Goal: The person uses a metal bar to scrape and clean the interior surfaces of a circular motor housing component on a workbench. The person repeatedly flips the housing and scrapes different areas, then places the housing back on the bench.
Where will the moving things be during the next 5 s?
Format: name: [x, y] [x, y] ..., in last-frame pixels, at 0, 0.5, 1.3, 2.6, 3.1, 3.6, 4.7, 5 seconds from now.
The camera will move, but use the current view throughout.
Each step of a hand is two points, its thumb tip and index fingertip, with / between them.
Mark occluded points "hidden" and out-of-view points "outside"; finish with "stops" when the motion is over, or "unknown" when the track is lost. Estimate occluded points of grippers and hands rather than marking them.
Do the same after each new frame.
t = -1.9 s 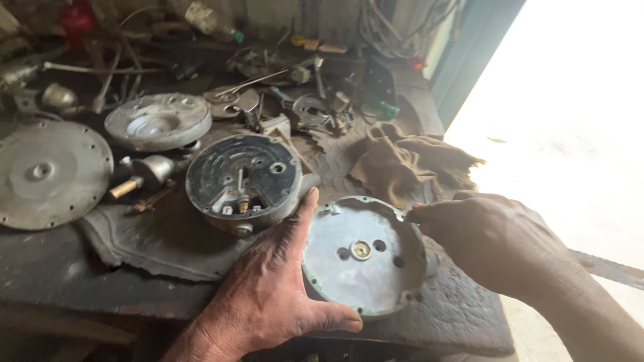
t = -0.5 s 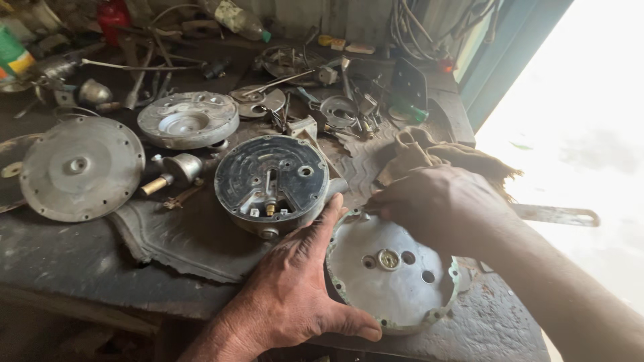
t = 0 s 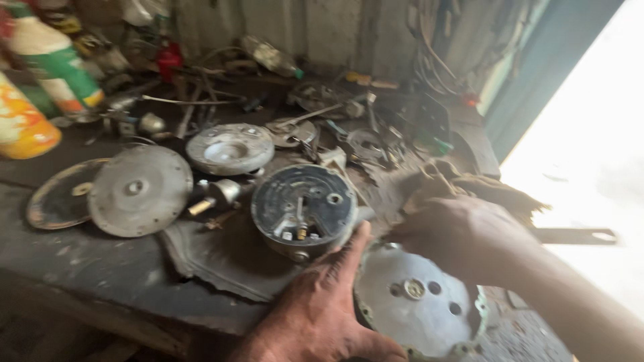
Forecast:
round silver housing with ribbed back: [418, 300] [420, 299] [415, 299] [429, 305] [431, 295] [428, 297] stops
long flat metal scraper bar: [533, 235] [548, 235] [512, 238] [605, 337] outside [639, 289] [544, 239] [535, 240]
left hand: [400, 358]/[353, 219] [399, 360]/[351, 220] outside/[352, 222] [390, 355]/[364, 231] outside/[357, 224] outside/[353, 225] [409, 361]/[347, 227] outside/[347, 225]
right hand: [399, 247]/[387, 233] [415, 243]/[407, 237] [396, 251]/[381, 238] [494, 300]/[486, 287] [507, 273]/[486, 265] [484, 250]/[462, 247] [403, 244]/[392, 232] [402, 243]/[391, 231]

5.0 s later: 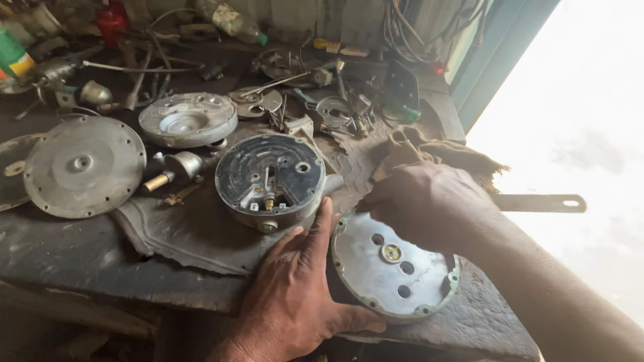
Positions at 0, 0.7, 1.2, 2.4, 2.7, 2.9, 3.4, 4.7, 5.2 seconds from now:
round silver housing with ribbed back: [395, 261] [393, 266] [397, 269] [399, 244] [398, 244] [399, 249] stops
long flat metal scraper bar: [498, 203] [475, 208] [486, 209] [503, 217] [548, 259] [537, 273] [620, 270] [572, 216] [545, 203]
left hand: [383, 327]/[318, 198] [381, 330]/[316, 199] [382, 330]/[318, 197] [365, 287]/[301, 189] [337, 269]/[305, 192] [335, 266]/[315, 194] [397, 320]/[336, 196] [388, 312]/[325, 199] [387, 311]/[324, 199]
right hand: [373, 213]/[362, 201] [361, 228]/[352, 223] [354, 231]/[344, 229] [393, 200]/[369, 188] [423, 220]/[415, 218] [461, 240]/[451, 234] [477, 227]/[457, 228] [440, 199]/[422, 197] [415, 203]/[399, 180]

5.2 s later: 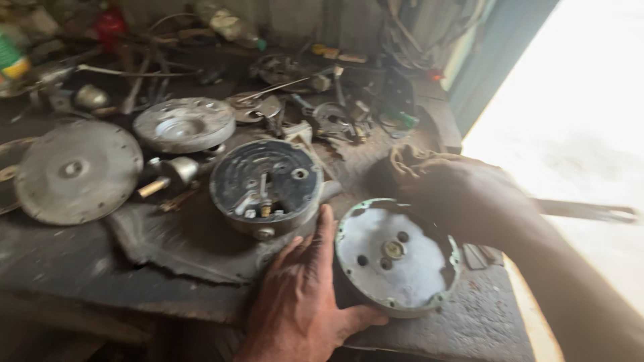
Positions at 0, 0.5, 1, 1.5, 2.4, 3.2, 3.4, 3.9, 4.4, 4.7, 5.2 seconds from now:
long flat metal scraper bar: [538, 207] [505, 198] [501, 192] [494, 185] [518, 187] [471, 269] [469, 287] [532, 113] [464, 92] [455, 101] [454, 105]
left hand: [381, 318]/[317, 204] [384, 316]/[314, 203] [379, 318]/[314, 203] [379, 318]/[308, 207] [384, 311]/[314, 209] [392, 344]/outside [377, 337]/outside [389, 117]/[370, 143] [315, 72]/[317, 77] [362, 169]/[354, 153] [332, 249]/[342, 173]
right hand: [408, 207]/[393, 184] [387, 209]/[384, 196] [391, 218]/[394, 212] [385, 219]/[369, 211] [387, 183]/[377, 174] [505, 221]/[503, 208] [545, 245]/[533, 240] [458, 153]/[456, 138] [394, 164]/[403, 149] [381, 187]/[382, 161] [384, 181]/[380, 181]

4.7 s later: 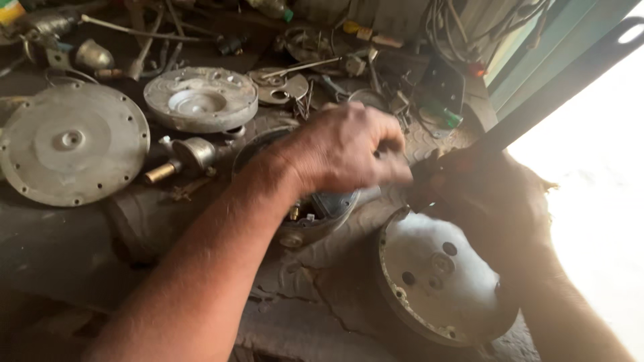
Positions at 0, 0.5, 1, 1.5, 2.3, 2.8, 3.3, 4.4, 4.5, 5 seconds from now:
round silver housing with ribbed back: [448, 274] [446, 273] [446, 273] [446, 272] [446, 269] [445, 270] [448, 272] [454, 265] [455, 266] [480, 218]
long flat metal scraper bar: [533, 113] [528, 116] [532, 115] [510, 124] [486, 132] [468, 141] [467, 147] outside outside outside
left hand: [411, 178]/[400, 156] [367, 262]/[380, 176] [363, 271]/[386, 168] [369, 263]/[378, 171] [371, 263]/[377, 166] [369, 263]/[378, 165] [369, 263]/[377, 166] [411, 347]/[453, 206] [425, 356]/[463, 209] [495, 215]/[434, 154]
right hand: [426, 198]/[429, 169] [429, 191]/[422, 190] [437, 192]/[437, 184] [432, 199]/[423, 189] [422, 203]/[413, 197] [418, 221]/[411, 221] [428, 234]/[417, 222] [575, 149]/[573, 154] [573, 148]/[568, 155] [625, 159]/[622, 157]

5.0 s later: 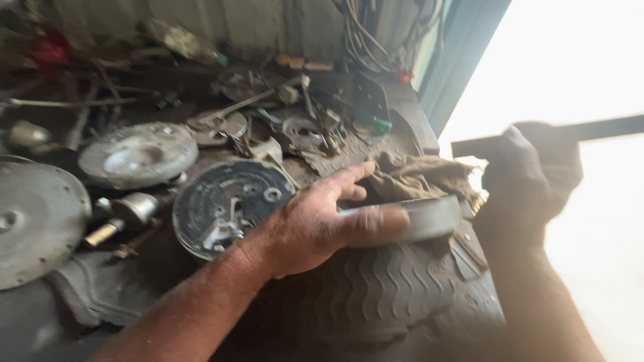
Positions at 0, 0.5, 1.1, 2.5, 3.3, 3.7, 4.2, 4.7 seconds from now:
round silver housing with ribbed back: [401, 219] [387, 195] [345, 200] [367, 214] [365, 190] [360, 190] [364, 204] [364, 222]
long flat metal scraper bar: [574, 134] [521, 107] [486, 118] [473, 153] [493, 147] [485, 150] [510, 155] [492, 143]
left hand: [386, 217]/[360, 167] [339, 150]/[354, 161] [309, 145]/[324, 159] [338, 158]/[336, 149] [337, 162]/[320, 132] [315, 154]/[320, 143] [317, 155]/[322, 145] [328, 164]/[334, 153]
right hand: [514, 137]/[512, 135] [448, 139]/[442, 134] [424, 145]/[419, 137] [415, 149]/[410, 142] [426, 141]/[413, 139] [420, 141]/[406, 140] [445, 137]/[416, 142] [429, 143]/[412, 148]

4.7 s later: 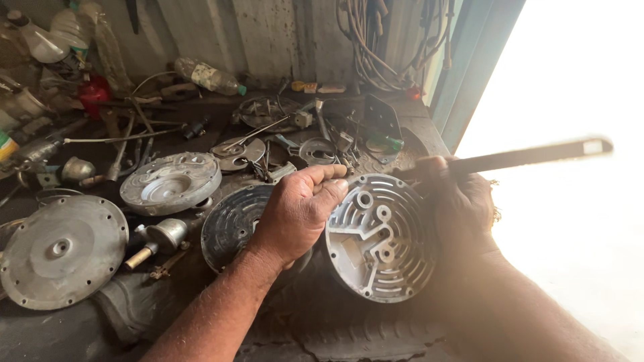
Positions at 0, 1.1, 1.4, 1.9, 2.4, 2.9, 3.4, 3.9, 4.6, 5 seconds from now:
round silver housing with ribbed back: [379, 238] [366, 233] [369, 233] [370, 232] [365, 234] [364, 236] [365, 239] [366, 241] [361, 243] [350, 251]
long flat metal scraper bar: [501, 160] [498, 195] [505, 215] [500, 218] [470, 247] [467, 259] [397, 300] [500, 266] [420, 182] [417, 220]
left hand: [343, 184]/[348, 173] [335, 177]/[340, 177] [338, 178]/[342, 178] [335, 174]/[343, 186] [333, 173]/[345, 188] [334, 174]/[337, 186] [334, 171]/[338, 204] [334, 177]/[339, 197] [323, 175]/[329, 192] [312, 170]/[293, 200]
right hand: [439, 161]/[423, 166] [416, 202]/[404, 212] [411, 203]/[404, 213] [422, 201]/[403, 207] [389, 212]/[374, 194] [384, 222]/[376, 203] [356, 263]/[358, 230] [412, 209]/[407, 190] [406, 199]/[420, 151] [395, 213]/[394, 189]

